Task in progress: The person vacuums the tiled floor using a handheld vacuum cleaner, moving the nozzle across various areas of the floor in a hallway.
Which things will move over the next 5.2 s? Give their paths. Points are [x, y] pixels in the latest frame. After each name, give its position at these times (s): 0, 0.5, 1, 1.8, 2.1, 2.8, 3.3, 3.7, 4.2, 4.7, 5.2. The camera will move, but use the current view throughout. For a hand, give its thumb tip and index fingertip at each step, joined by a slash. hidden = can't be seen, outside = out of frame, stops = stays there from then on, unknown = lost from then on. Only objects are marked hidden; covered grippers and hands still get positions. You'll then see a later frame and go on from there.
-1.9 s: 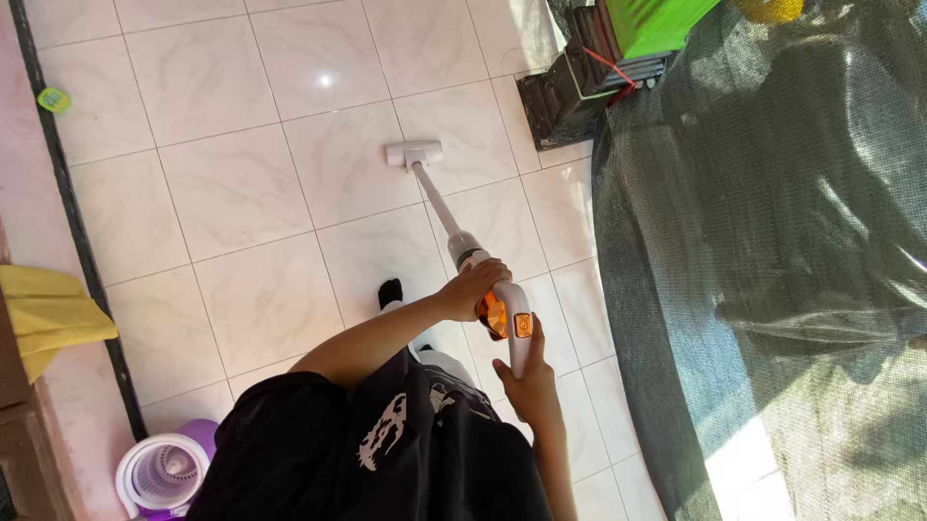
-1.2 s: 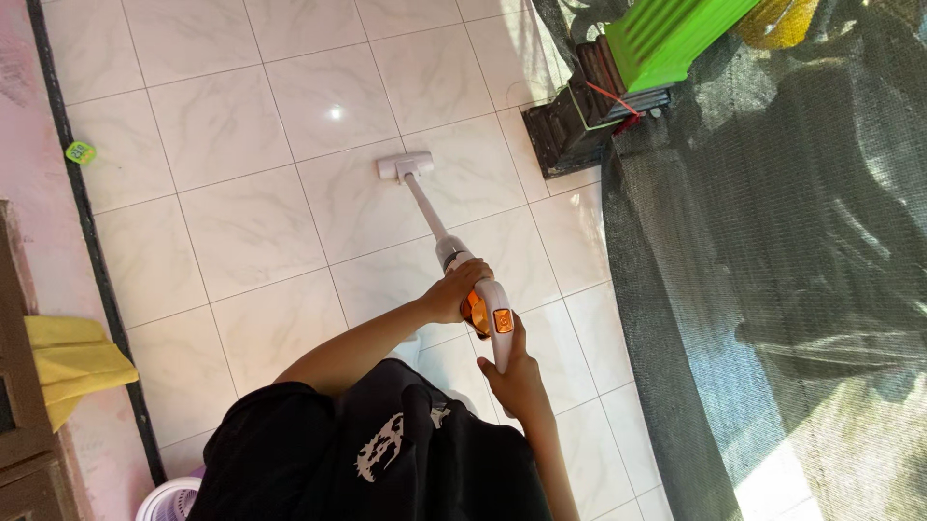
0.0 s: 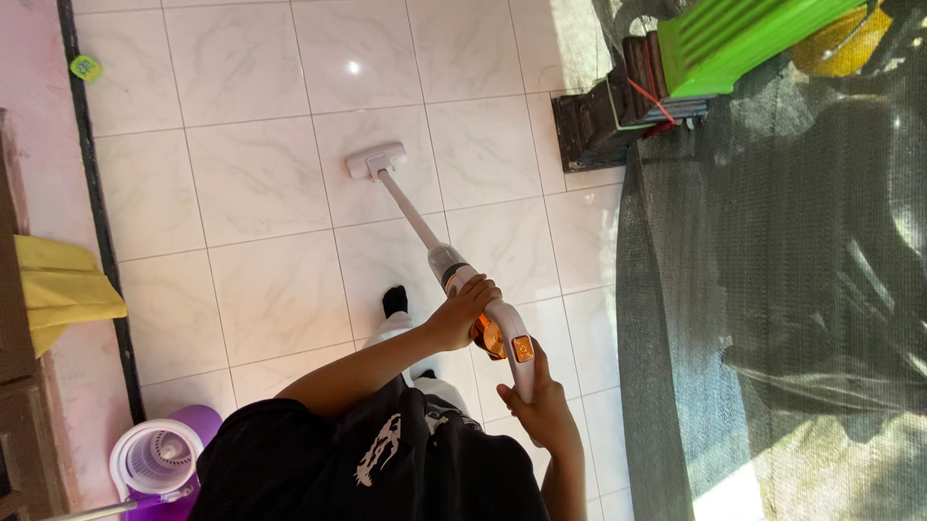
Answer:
white and orange stick vacuum cleaner: [452, 269] [411, 198] [461, 304] [377, 283] [308, 247] [411, 364] [529, 431] [536, 386] [513, 262] [523, 298] [634, 402]
left hand: [470, 328]/[498, 297] [430, 255]/[449, 219] [499, 341]/[513, 308] [420, 327]/[431, 290] [357, 295]/[360, 257] [459, 408]/[465, 370] [543, 485]/[581, 451] [544, 448]/[585, 417] [511, 320]/[542, 294] [523, 355]/[537, 292] [618, 456]/[649, 389]
right hand: [500, 386]/[528, 337] [449, 295]/[473, 255] [547, 406]/[557, 348] [448, 383]/[461, 332] [371, 344]/[387, 296] [488, 479]/[507, 417] outside [575, 518]/[621, 488] [528, 378]/[565, 345] [563, 404]/[592, 367] outside/[738, 492]

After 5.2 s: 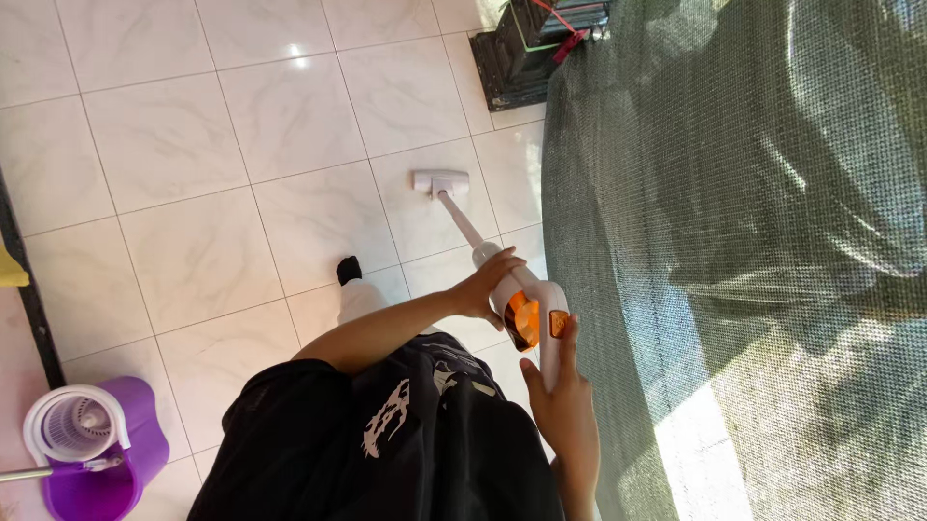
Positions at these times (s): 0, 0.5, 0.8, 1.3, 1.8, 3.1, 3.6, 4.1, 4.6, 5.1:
white and orange stick vacuum cleaner: [492, 262] [495, 202] [491, 146] [487, 198] [446, 259] [377, 269] [495, 299] [456, 229] [402, 197] [316, 221]
left hand: [500, 333]/[523, 260] [484, 271]/[509, 207] [480, 216]/[500, 157] [496, 260]/[496, 197] [491, 295]/[460, 247] [424, 306]/[398, 249] [505, 346]/[526, 285] [458, 283]/[477, 231] [427, 253]/[430, 194] [383, 251]/[342, 208]
right hand: [527, 362]/[577, 317] [510, 305]/[556, 258] [507, 242]/[547, 193] [540, 303]/[561, 240] [556, 337]/[546, 266] [465, 355]/[465, 282] [555, 410]/[592, 351] [486, 338]/[520, 275] [453, 298]/[469, 224] [413, 292]/[396, 223]

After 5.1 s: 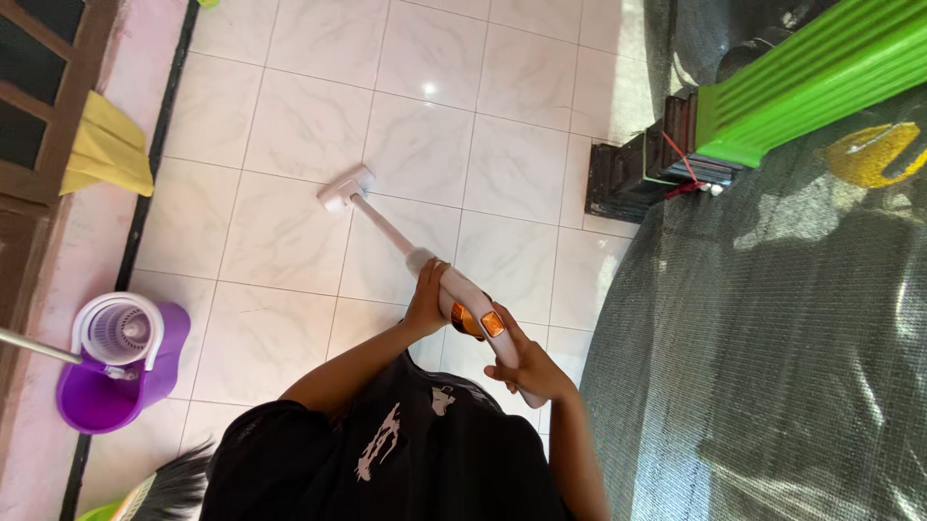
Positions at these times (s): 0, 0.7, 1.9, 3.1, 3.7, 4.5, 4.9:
white and orange stick vacuum cleaner: [426, 266] [470, 359] [266, 305] [525, 405] [438, 299] [449, 376] [437, 390]
left hand: [462, 310]/[447, 261] [505, 387]/[494, 347] [343, 339]/[285, 298] [558, 463]/[561, 395] [463, 351]/[474, 300] [512, 386]/[484, 349] [512, 398]/[480, 359]
right hand: [488, 372]/[497, 302] [554, 474]/[555, 400] [345, 376]/[332, 313] outside/[621, 464] [483, 404]/[502, 341] [564, 451]/[536, 376] [559, 453]/[528, 376]

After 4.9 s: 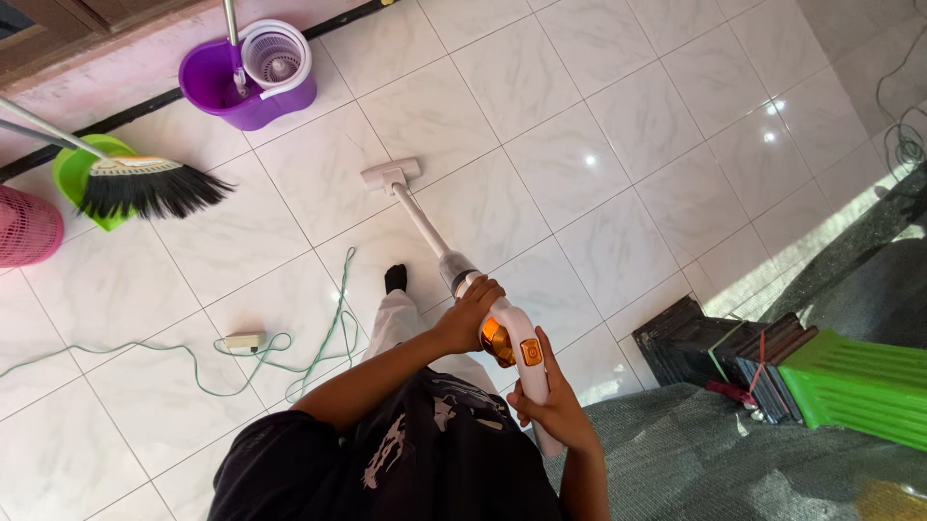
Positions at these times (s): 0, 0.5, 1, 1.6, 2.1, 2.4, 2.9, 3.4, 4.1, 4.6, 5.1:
white and orange stick vacuum cleaner: [461, 274] [437, 183] [402, 127] [497, 263] [524, 249] [514, 184] [479, 96] [472, 161] [470, 248] [424, 160] [419, 114]
left hand: [492, 346]/[504, 293] [468, 260]/[477, 210] [425, 199]/[433, 153] [534, 338]/[543, 282] [538, 322]/[562, 272] [522, 262]/[543, 210] [482, 171]/[501, 126] [480, 233]/[497, 187] [500, 320]/[510, 265] [452, 236]/[461, 184] [445, 192]/[459, 137]
right hand: [508, 395]/[538, 327] [475, 280]/[496, 235] [422, 218]/[441, 192] [557, 369]/[585, 324] [551, 351]/[588, 313] [532, 279]/[562, 248] [485, 181]/[510, 160] [489, 253]/[509, 229] [518, 349]/[540, 311] [454, 251]/[478, 223] [444, 190]/[483, 163]

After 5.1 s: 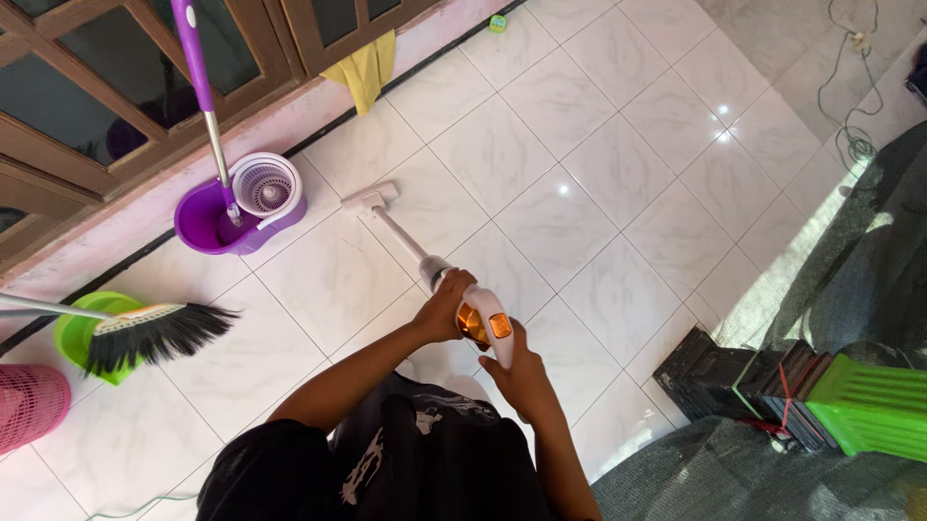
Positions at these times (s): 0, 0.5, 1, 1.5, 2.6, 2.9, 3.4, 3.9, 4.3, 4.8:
white and orange stick vacuum cleaner: [439, 275] [503, 234] [512, 166] [503, 181] [406, 308] [448, 377] [552, 506] [546, 435] [530, 336] [515, 319]
left hand: [472, 333]/[476, 282] [518, 307]/[539, 255] [531, 233]/[540, 185] [519, 243]/[530, 199] [430, 353]/[436, 312] [479, 423]/[482, 382] outside [552, 504]/[575, 462] [528, 401]/[552, 362] [506, 375]/[529, 340]
right hand: [483, 357]/[511, 319] [534, 312]/[567, 280] [549, 242]/[569, 212] [539, 258]/[557, 226] [443, 404]/[460, 358] [496, 492]/[514, 439] outside outside [536, 446]/[573, 416] [503, 427]/[540, 395]

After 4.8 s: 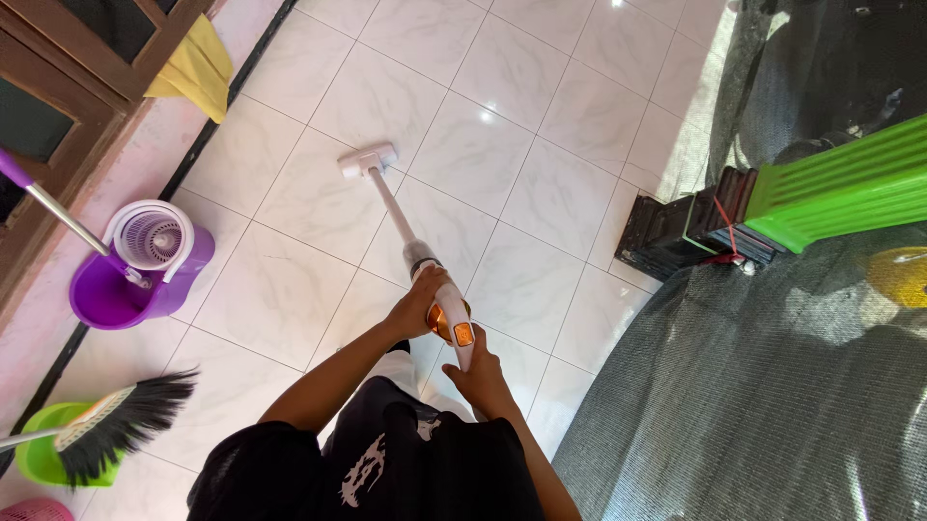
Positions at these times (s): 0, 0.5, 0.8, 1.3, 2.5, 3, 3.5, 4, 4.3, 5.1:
white and orange stick vacuum cleaner: [423, 262] [485, 382] [500, 405] [452, 327] [318, 212] [283, 141] [305, 205] [277, 274] [313, 301] [482, 373]
left hand: [442, 319]/[448, 277] [514, 463]/[539, 393] [534, 475]/[550, 421] [479, 393]/[494, 349] [380, 268]/[373, 213] [346, 192]/[338, 144] [389, 240]/[366, 194] [352, 307]/[332, 267] [377, 342]/[360, 298] [533, 429]/[526, 377]
right hand: [444, 368]/[471, 323] [542, 502]/[562, 449] outside/[587, 468] [514, 428]/[520, 385] [394, 267]/[399, 235] [356, 173]/[357, 149] [405, 218]/[397, 196] [362, 321]/[361, 286] [395, 357]/[396, 318] [553, 488]/[567, 418]

